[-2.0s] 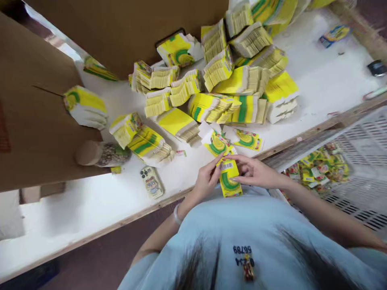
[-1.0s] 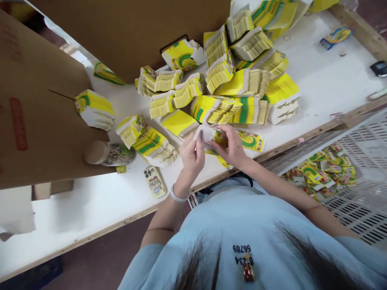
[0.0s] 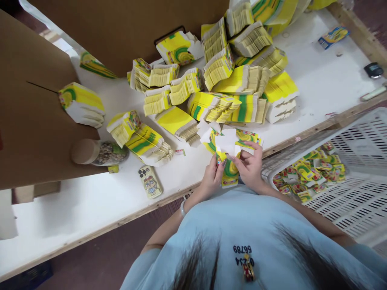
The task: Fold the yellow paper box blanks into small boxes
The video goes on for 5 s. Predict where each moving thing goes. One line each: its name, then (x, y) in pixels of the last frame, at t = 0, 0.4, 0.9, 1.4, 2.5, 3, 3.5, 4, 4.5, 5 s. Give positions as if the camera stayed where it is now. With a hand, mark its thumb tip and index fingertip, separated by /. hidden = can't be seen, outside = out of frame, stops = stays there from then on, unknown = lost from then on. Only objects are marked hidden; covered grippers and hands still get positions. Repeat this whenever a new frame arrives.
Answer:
yellow paper box blank: (229, 163) (230, 176) (227, 176) (227, 176) hidden hidden hidden hidden hidden hidden
yellow paper box blank: (212, 139) (212, 139) (212, 139) (212, 139) (207, 148) (225, 159) (233, 185) (233, 210) (234, 207) (302, 167)
left hand: (224, 163)/(225, 152) (226, 173)/(226, 167) (224, 167)/(227, 155) (221, 167)/(225, 154) (209, 160)/(206, 139) (238, 177)/(228, 154) unknown
right hand: (230, 158)/(239, 146) (231, 165)/(229, 168) (229, 176)/(224, 160) (229, 177)/(219, 164) (215, 152)/(213, 136) unknown

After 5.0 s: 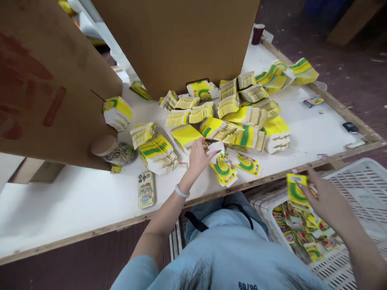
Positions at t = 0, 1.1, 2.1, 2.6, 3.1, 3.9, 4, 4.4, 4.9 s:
yellow paper box blank: (222, 165) (227, 169) (228, 210) (227, 201) (297, 176) hidden hidden hidden hidden
yellow paper box blank: hidden (220, 161) (220, 161) (220, 161) (221, 164) (230, 151) (230, 156) (232, 153) (226, 159)
left hand: (219, 151)/(209, 147) (225, 185)/(227, 167) (220, 199)/(227, 191) (222, 187)/(225, 177) (216, 151)/(209, 145) (229, 175)/(223, 148) (229, 174)/(229, 153) (230, 170)/(227, 150) (222, 165)/(224, 160)
right hand: (291, 183)/(295, 169) (231, 172)/(226, 165) (230, 212)/(226, 200) (228, 198)/(223, 182) (280, 172)/(292, 157) (230, 155)/(224, 151) (232, 154)/(226, 151) (230, 153)/(223, 152) (231, 155)/(241, 148)

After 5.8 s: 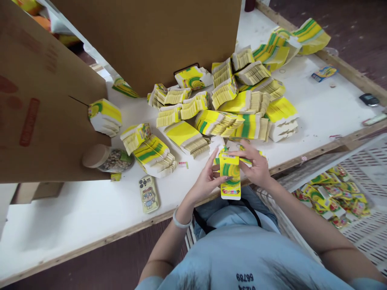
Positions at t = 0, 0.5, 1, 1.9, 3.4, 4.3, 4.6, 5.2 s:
yellow paper box blank: (230, 176) (232, 170) (271, 174) hidden hidden hidden hidden hidden
yellow paper box blank: hidden hidden (225, 163) (220, 148) (228, 176) (231, 175) (240, 178) hidden
yellow paper box blank: hidden hidden hidden hidden hidden hidden (220, 153) (222, 161)
left hand: (230, 178)/(219, 148) (232, 177)/(227, 157) (229, 161)/(221, 143) (208, 150)/(195, 137) (228, 180)/(219, 147) (233, 181)/(230, 152) (245, 184)/(235, 149) (213, 141)/(206, 132)
right hand: (233, 165)/(233, 151) (232, 170)/(225, 153) (280, 170)/(273, 160) (220, 151)/(219, 144) (233, 174)/(230, 161) (235, 173)/(227, 153) (243, 175)/(237, 156) (308, 169)/(315, 153)

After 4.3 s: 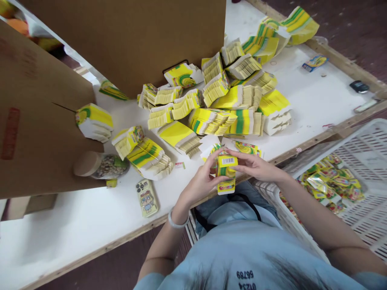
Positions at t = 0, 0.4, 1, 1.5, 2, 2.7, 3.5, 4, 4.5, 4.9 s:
yellow paper box blank: (227, 173) (236, 175) hidden hidden hidden hidden hidden hidden hidden hidden
yellow paper box blank: hidden (214, 152) (217, 160) (206, 146) (220, 154) (217, 164) (222, 168) (226, 172) hidden hidden
yellow paper box blank: hidden hidden hidden hidden hidden hidden hidden hidden (217, 159) (211, 148)
left hand: (229, 179)/(225, 150) (241, 181)/(230, 147) (208, 140)/(199, 131) (193, 137)/(185, 121) (230, 170)/(221, 148) (214, 163)/(201, 148) (224, 175)/(217, 155) (229, 177)/(223, 154) (206, 143)/(197, 131) (197, 142)/(186, 133)
right hand: (231, 171)/(221, 152) (239, 172)/(232, 153) (303, 161)/(309, 145) (208, 152)/(209, 136) (223, 151)/(214, 142) (221, 161)/(219, 152) (222, 167)/(220, 150) (227, 165)/(216, 149) (308, 158)/(320, 135) (209, 153)/(212, 139)

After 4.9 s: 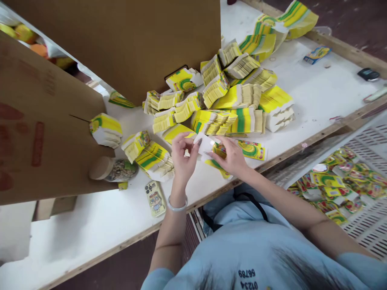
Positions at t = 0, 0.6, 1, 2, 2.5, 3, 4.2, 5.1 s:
yellow paper box blank: (212, 147) (220, 149) (220, 156) (225, 165) (227, 163) (231, 169) hidden hidden
yellow paper box blank: hidden hidden hidden hidden hidden hidden (222, 159) (208, 144)
left hand: (199, 143)/(188, 135) (221, 160)/(224, 150) (215, 158)/(204, 141) (225, 170)/(222, 151) (226, 167)/(222, 147) (231, 170)/(227, 148) (212, 144)/(204, 133) (218, 164)/(214, 145)
right hand: (210, 153)/(213, 139) (227, 146)/(226, 144) (223, 156)/(224, 142) (227, 164)/(220, 148) (228, 161)/(220, 143) (235, 160)/(227, 145) (338, 156)/(355, 131) (204, 138)/(209, 136)

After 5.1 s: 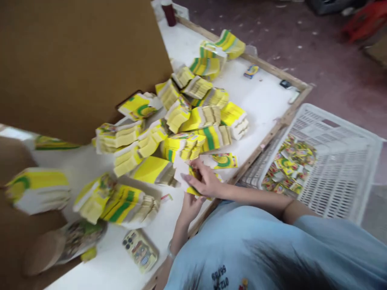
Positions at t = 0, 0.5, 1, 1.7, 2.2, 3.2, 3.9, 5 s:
yellow paper box blank: (189, 177) (200, 180) (203, 189) (213, 206) (213, 205) hidden hidden hidden
yellow paper box blank: hidden hidden hidden (200, 178) (200, 178) (194, 181) (208, 192) (216, 203)
left hand: (203, 195)/(195, 172) (205, 191)/(202, 178) (203, 195)/(201, 181) (203, 202)/(201, 186) (206, 198)/(205, 195) (178, 188)/(189, 192) (207, 200)/(197, 182) (207, 198)/(209, 187)
right hand: (183, 176)/(187, 169) (199, 174)/(194, 174) (203, 186)/(206, 172) (214, 202)/(208, 192) (216, 208)/(203, 190) (193, 190)/(190, 174) (209, 182)/(212, 173) (215, 203)/(205, 188)

